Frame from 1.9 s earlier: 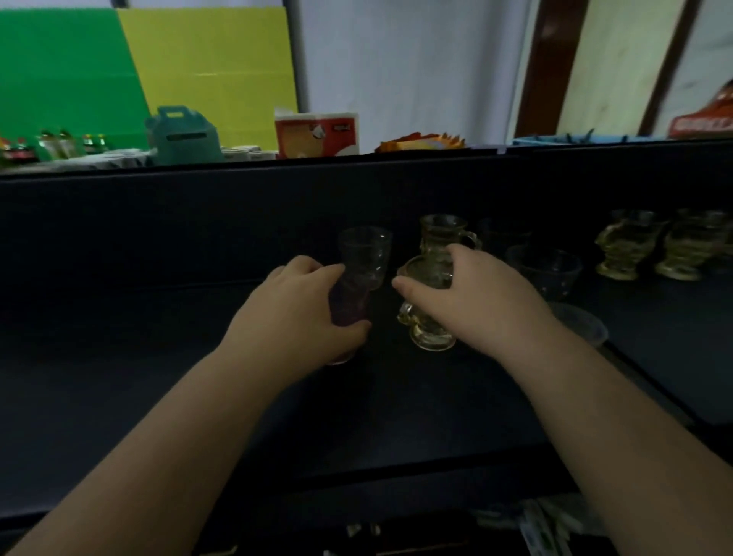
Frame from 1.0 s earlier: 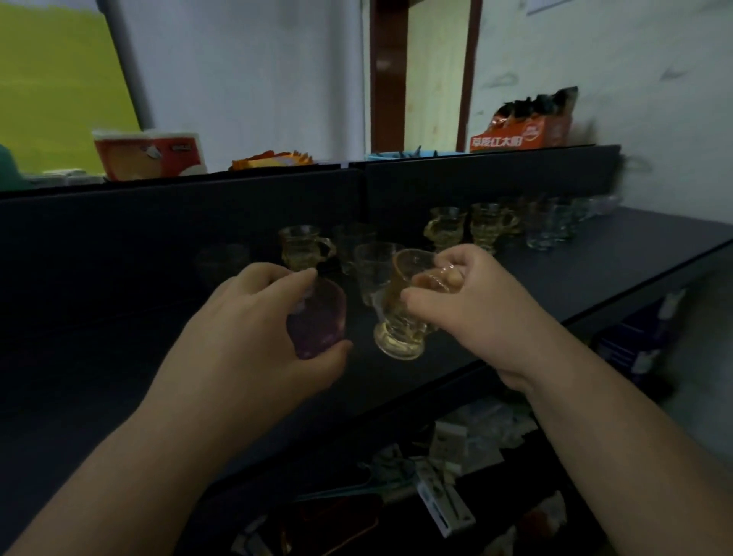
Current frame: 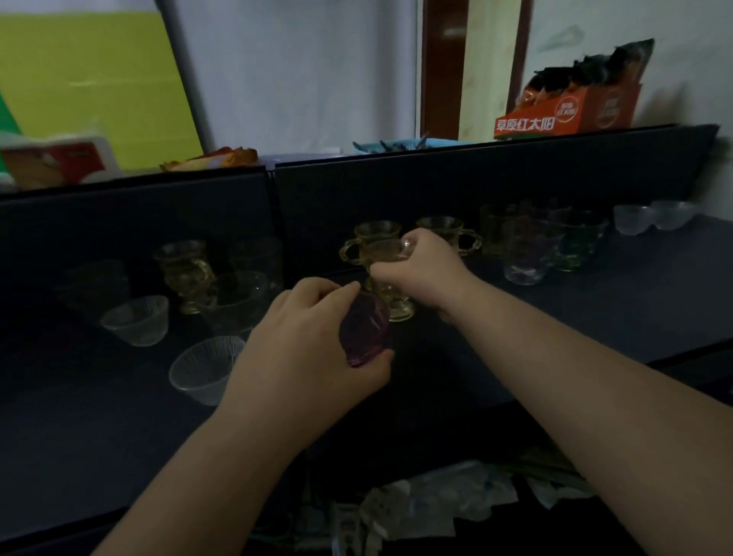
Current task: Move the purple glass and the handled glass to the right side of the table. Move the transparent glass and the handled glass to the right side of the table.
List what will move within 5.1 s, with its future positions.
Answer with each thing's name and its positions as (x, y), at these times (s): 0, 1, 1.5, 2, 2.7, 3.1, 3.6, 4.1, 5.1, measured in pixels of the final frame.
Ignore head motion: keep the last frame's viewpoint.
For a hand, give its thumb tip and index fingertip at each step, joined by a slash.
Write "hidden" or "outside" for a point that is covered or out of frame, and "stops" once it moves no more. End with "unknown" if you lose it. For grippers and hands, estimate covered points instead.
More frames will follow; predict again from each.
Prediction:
purple glass tumbler: (362, 330) (604, 285) (610, 258) (603, 264) stops
small ribbed clear cup: (139, 321) (139, 321) (139, 321) (139, 321) (139, 321) (139, 321) (139, 321) (137, 325) outside
clear glass tumbler: (96, 293) (96, 293) (96, 293) (96, 293) (96, 293) (96, 293) (96, 293) (96, 293) (60, 306)
left hand: (398, 356)/(365, 271) (660, 293)/(611, 230) (666, 263)/(613, 217) (629, 295)/(574, 236) (212, 532)/(122, 430) outside (80, 372)/(45, 304) (144, 347)/(149, 296) outside
right hand: (370, 271)/(395, 252) (701, 293)/(698, 246) outside/(709, 251) (710, 317)/(673, 268) (349, 461)/(324, 386) (113, 488)/(111, 406) (70, 365)/(74, 310) (53, 341)/(71, 290) outside/(60, 253)

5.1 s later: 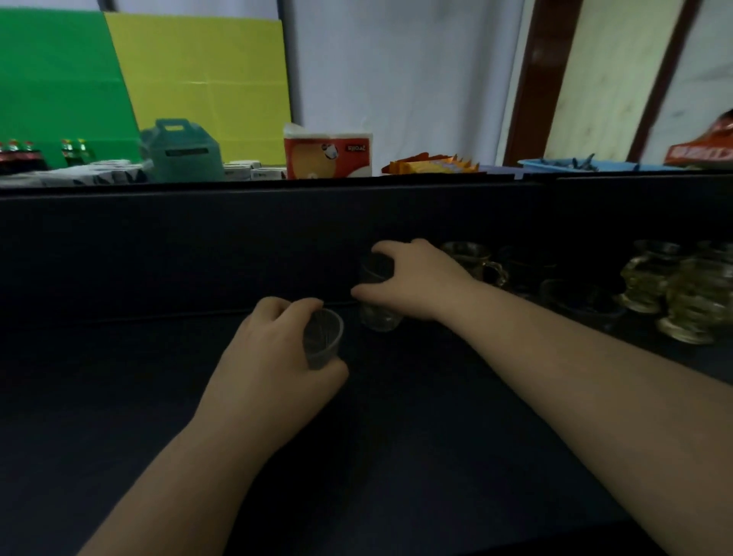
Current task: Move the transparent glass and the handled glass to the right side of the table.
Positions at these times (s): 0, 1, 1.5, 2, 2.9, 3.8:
small ribbed clear cup: (320, 338) outside outside outside outside outside
clear glass tumbler: (381, 292) outside outside outside outside outside
left hand: (347, 356)/(324, 287) outside outside outside outside outside
right hand: (350, 288)/(371, 241) outside outside outside outside outside

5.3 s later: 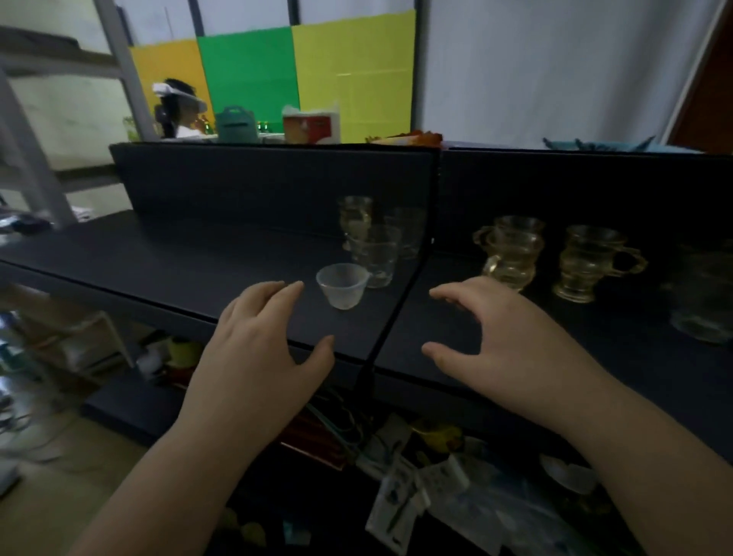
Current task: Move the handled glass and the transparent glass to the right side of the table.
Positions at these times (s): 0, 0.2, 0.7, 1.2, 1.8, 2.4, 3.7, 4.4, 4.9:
amber handled glass: (356, 221) (356, 221) (356, 221) (352, 219) (346, 223) (359, 190) (625, 286) (613, 293) (613, 293)
clear glass tumbler: (376, 256) (376, 256) (376, 256) (378, 248) (382, 228) (447, 246) outside outside outside
left hand: (334, 339)/(303, 275) (315, 311)/(291, 255) (307, 239)/(298, 199) (353, 217)/(351, 179) (352, 220)/(347, 200) (354, 177)/(361, 129) (669, 303)/(629, 221) outside outside
right hand: (420, 346)/(420, 283) (384, 287)/(388, 237) (336, 242)/(369, 205) (335, 243)/(383, 218) (339, 218)/(397, 185) (384, 228)/(475, 192) outside outside outside

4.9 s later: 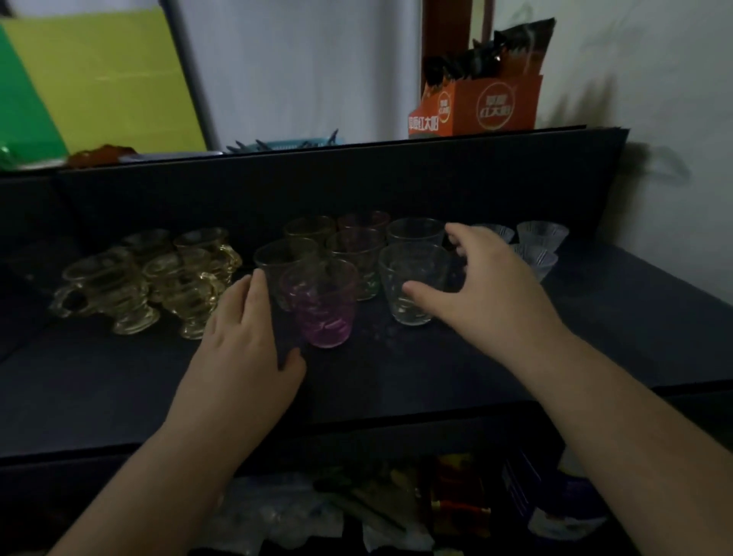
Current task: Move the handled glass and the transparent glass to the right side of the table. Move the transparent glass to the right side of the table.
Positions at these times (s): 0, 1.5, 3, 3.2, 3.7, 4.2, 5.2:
smoky clear glass tumbler: (61, 263) (61, 263) outside outside (12, 404) (345, 394) (472, 183)
small ribbed clear cup: outside outside outside outside outside (176, 389) (445, 277)
left hand: (305, 342)/(257, 256) outside outside outside outside (208, 434)/(233, 334) (485, 313)/(490, 233)
right hand: (401, 285)/(439, 223) outside outside outside outside/(26, 319) (240, 404)/(363, 296) (448, 178)/(470, 142)

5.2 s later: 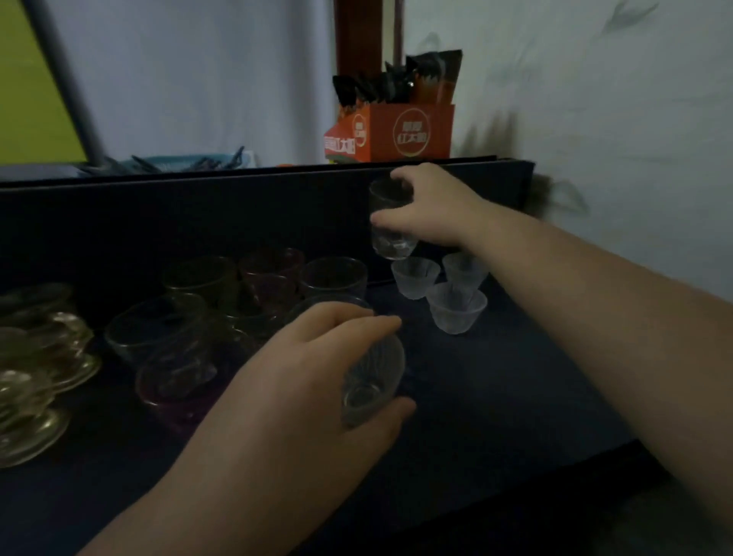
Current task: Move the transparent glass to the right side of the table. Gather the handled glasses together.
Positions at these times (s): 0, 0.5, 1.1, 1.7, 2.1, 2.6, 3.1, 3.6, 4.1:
smoky clear glass tumbler: (394, 219) (359, 262) (355, 271) (359, 263) (359, 263) (359, 263) (359, 263) (359, 263) hidden
small ribbed clear cup: (366, 375) (411, 351) (418, 341) (455, 309) (503, 245) (532, 294) (544, 302) (544, 302) hidden
small ribbed clear cup: (415, 277) (396, 284) (393, 284) (390, 275) stops
left hand: (422, 428)/(420, 309) (467, 379)/(434, 295) (472, 365)/(435, 288) (511, 329)/(474, 264) (536, 260)/(514, 219) (560, 319)/(543, 278) (556, 315)/(529, 242) (221, 456)/(182, 330) outside
right hand: (367, 215)/(389, 173) (352, 277)/(346, 216) (342, 285)/(340, 229) (408, 256)/(397, 199) (551, 300)/(535, 260) (623, 340)/(593, 290) (595, 331)/(574, 282) (359, 426)/(346, 321) outside

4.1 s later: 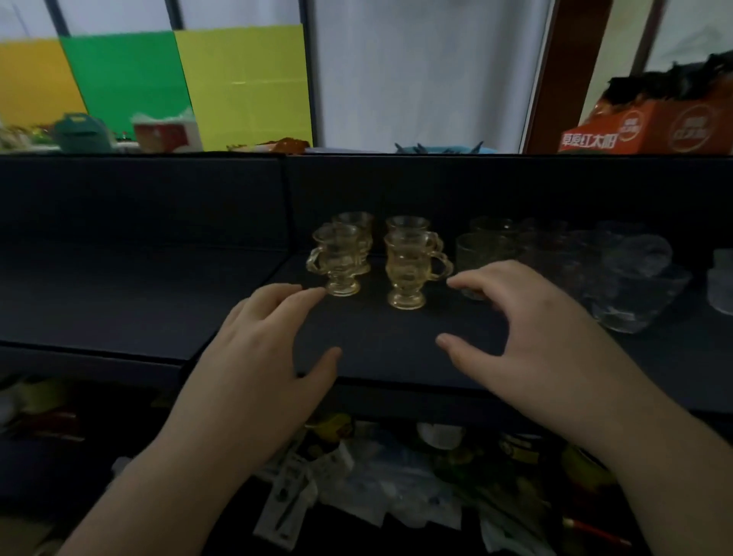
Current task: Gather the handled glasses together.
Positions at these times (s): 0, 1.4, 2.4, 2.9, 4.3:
amber handled glass: (338, 259) (338, 259) (338, 259) (333, 243) (344, 236)
amber handled glass: (409, 269) (409, 269) (409, 269) (378, 250) (383, 239)
amber handled glass: (408, 232) (390, 240) (396, 224) stops
left hand: (344, 355)/(328, 282) (368, 221)/(354, 217) (345, 200)/(349, 186) (343, 245)/(334, 204) (356, 245)/(350, 215)
right hand: (438, 341)/(437, 277) (376, 224)/(397, 213) (374, 211)/(399, 196) (355, 247)/(387, 206) (379, 248)/(381, 232)

